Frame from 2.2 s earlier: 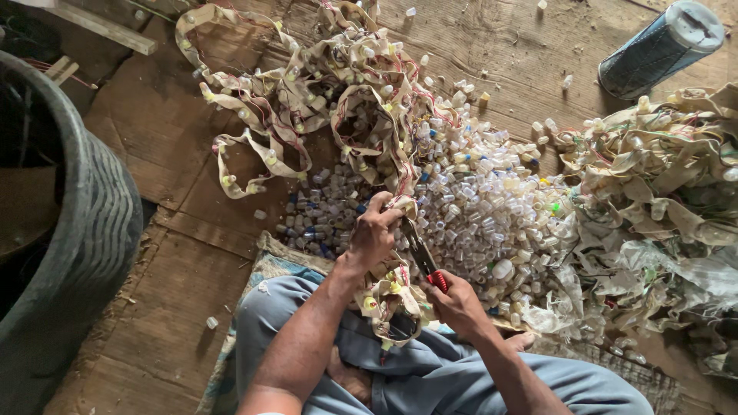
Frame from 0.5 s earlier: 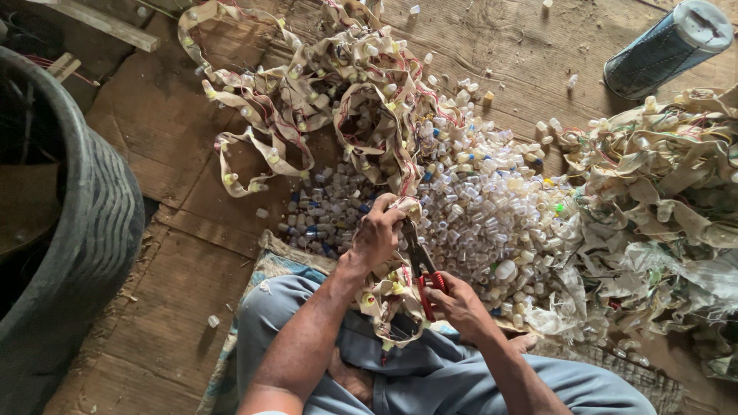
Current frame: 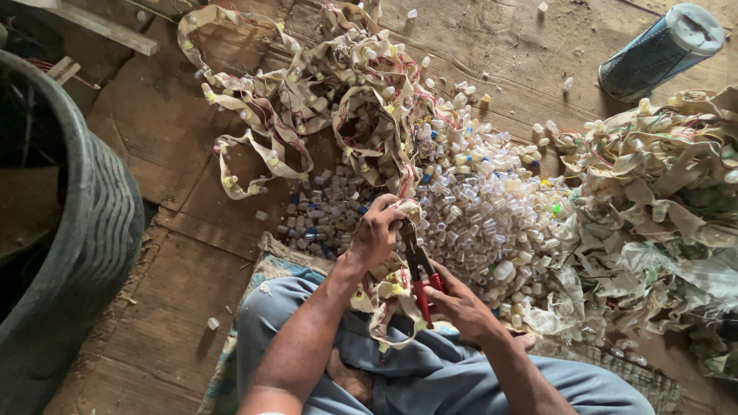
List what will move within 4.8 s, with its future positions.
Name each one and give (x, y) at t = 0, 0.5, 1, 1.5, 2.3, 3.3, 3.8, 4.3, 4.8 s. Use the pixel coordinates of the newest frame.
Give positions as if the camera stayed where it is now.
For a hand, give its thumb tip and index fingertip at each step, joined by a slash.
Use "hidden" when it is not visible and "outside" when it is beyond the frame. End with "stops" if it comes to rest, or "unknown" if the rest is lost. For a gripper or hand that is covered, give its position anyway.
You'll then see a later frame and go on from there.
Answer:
red-handled wire stripper pliers: (417, 261) (430, 252) (436, 249) (442, 234) (455, 226) (440, 240) (419, 255) (419, 255) (435, 252)
tangled beige strap with wires and small bulbs: (405, 173) (406, 174) (407, 176) (407, 180) (414, 186) (406, 181) stops
left hand: (399, 222)/(404, 215) (397, 218)/(399, 209) (391, 207)/(385, 208) (410, 222)/(414, 215) (421, 246)/(420, 229) (393, 210)/(381, 199) (399, 214)/(384, 201) (402, 220)/(394, 204) (376, 215)/(382, 205)
right hand: (427, 288)/(422, 262) (423, 274)/(424, 287) (435, 276)/(428, 273) (421, 267)/(425, 250) (432, 255)/(444, 241) (436, 267)/(432, 259) (423, 284)/(420, 258) (423, 289)/(418, 260) (427, 264)/(429, 277)

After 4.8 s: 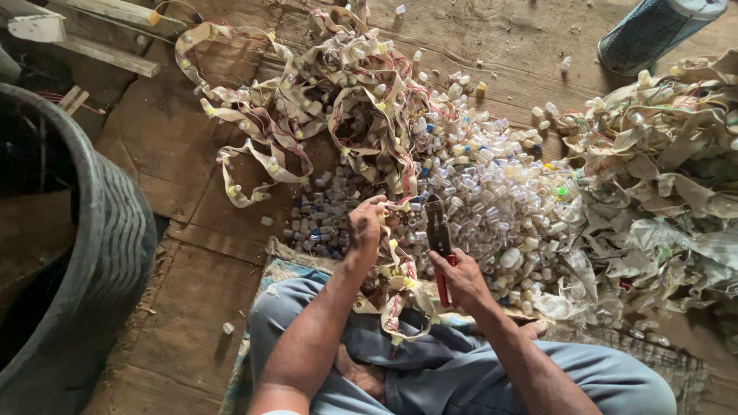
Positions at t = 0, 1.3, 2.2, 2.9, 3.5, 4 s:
red-handled wire stripper pliers: (439, 240) (430, 205) (455, 242) (437, 240) stops
tangled beige strap with wires and small bulbs: (407, 174) (386, 172) (384, 173) (393, 173) (404, 173) (404, 172)
left hand: (379, 207)/(384, 198) (405, 217)/(408, 218) (409, 205)/(413, 200) (418, 211)/(420, 203) (409, 220)/(413, 218) (413, 226)/(408, 225)
right hand: (433, 252)/(435, 265) (413, 224)/(422, 216) (457, 263)/(452, 255) (441, 266)/(439, 247) (450, 269)/(443, 243) (448, 269)/(442, 247)

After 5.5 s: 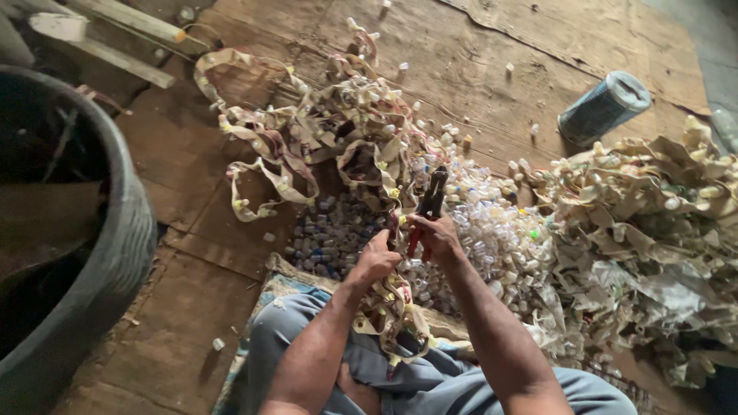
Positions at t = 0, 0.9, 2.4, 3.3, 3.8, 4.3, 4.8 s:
red-handled wire stripper pliers: (429, 210) (456, 271) (432, 270) (444, 269) (448, 274) (460, 255) (455, 234)
tangled beige strap with wires and small bulbs: (391, 196) (399, 207) (406, 206) (397, 204) (399, 203) (408, 205) (398, 204)
left hand: (401, 251)/(402, 236) (413, 238)/(413, 240) (417, 241)/(414, 245) (403, 244)/(407, 230) (407, 223)/(397, 218) (422, 242)/(413, 232) (426, 252)/(418, 244)
right hand: (413, 214)/(417, 213) (454, 284)/(452, 285) (438, 295)/(437, 271) (441, 283)/(440, 280) (440, 284)/(436, 286) (446, 277)/(443, 266) (435, 251)/(436, 253)

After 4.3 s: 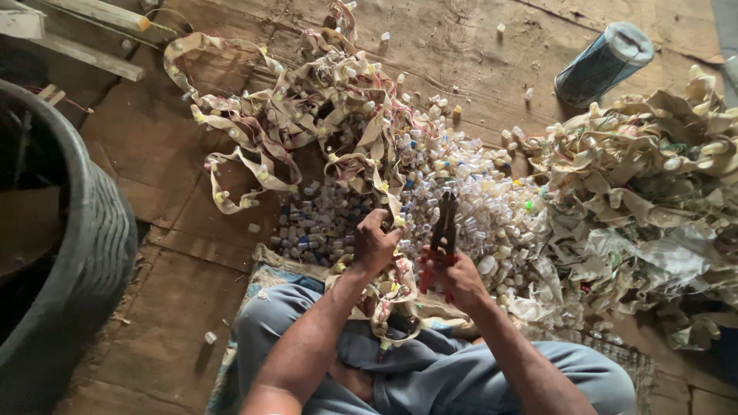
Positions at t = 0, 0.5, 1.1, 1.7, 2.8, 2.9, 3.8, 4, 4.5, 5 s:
red-handled wire stripper pliers: (443, 237) (436, 215) (448, 226) (426, 255) (413, 258) (414, 258) (434, 247) (437, 232) (423, 224) (438, 240)
tangled beige strap with wires and small bulbs: (384, 189) (373, 189) (367, 189) (352, 207) (367, 208) (366, 209) (366, 204) (370, 204) (364, 207) (365, 222)
left hand: (402, 227)/(392, 218) (406, 238)/(398, 229) (398, 224)/(394, 224) (386, 220)/(385, 225) (397, 232)/(395, 227) (397, 233)/(396, 229) (386, 251)/(383, 255) (386, 261)/(386, 255) (398, 245)/(395, 241) (396, 258)/(406, 258)
right hand: (430, 262)/(427, 250) (415, 235)/(417, 237) (433, 235)/(437, 236) (426, 285)/(424, 274) (413, 288)/(413, 280) (407, 278)/(407, 279) (428, 262)/(422, 258) (416, 245)/(425, 245) (406, 237)/(412, 235) (420, 250)/(422, 248)

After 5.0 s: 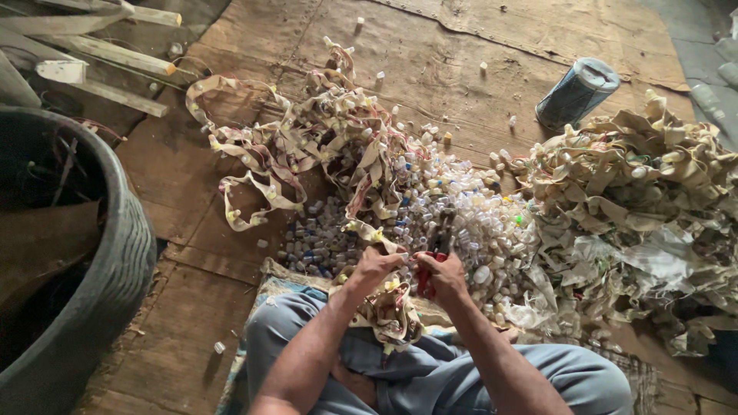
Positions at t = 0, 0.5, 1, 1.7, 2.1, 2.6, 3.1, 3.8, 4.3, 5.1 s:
red-handled wire stripper pliers: (437, 244) (434, 258) (418, 256) (412, 260) (427, 259) (434, 249) (428, 243) (427, 248) (422, 270) (401, 279)
tangled beige strap with wires and small bulbs: (369, 231) (354, 224) (360, 216) (362, 220) (360, 220) (368, 221) (384, 229) (373, 232) (358, 233) (361, 224)
left hand: (400, 264)/(409, 264) (386, 240)/(386, 250) (387, 228)/(385, 231) (384, 248)/(391, 242) (383, 240)/(386, 238) (375, 251)/(377, 267) (394, 278)/(392, 269) (394, 257)/(392, 253) (382, 244)/(371, 239) (384, 239)/(371, 235)
right hand: (421, 254)/(423, 253) (430, 274)/(427, 265) (425, 278)/(420, 258) (421, 280)/(409, 262) (420, 267)/(421, 276) (430, 258)/(424, 259) (414, 258)/(419, 252) (414, 260)/(419, 259) (421, 290)/(418, 271) (405, 291)/(399, 283)

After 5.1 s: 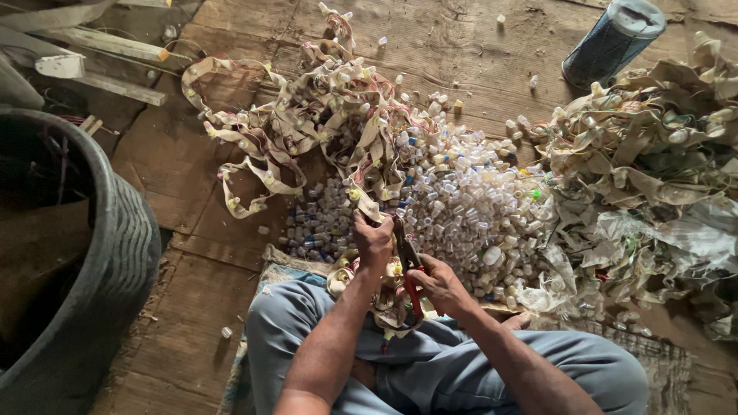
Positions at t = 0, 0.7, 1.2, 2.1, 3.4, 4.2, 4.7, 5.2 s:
red-handled wire stripper pliers: (407, 257) (424, 245) (448, 213) (415, 260) (417, 238) (417, 237) (450, 217) (428, 256)
tangled beige strap with wires and small bulbs: (364, 202) (369, 195) (404, 201) (384, 195) (380, 188) (383, 188) (361, 189) (382, 204)
left hand: (389, 216)/(376, 212) (387, 224)/(387, 218) (407, 252)/(409, 249) (385, 225)/(389, 212) (388, 212)/(384, 212) (390, 216)/(386, 216) (352, 201)/(359, 200) (380, 235)/(379, 243)
right hand: (411, 270)/(405, 261) (413, 256)/(416, 261) (427, 230)/(435, 228) (405, 276)/(388, 262) (430, 263)/(433, 238) (416, 256)/(414, 263) (444, 234)/(450, 246) (424, 267)/(434, 269)

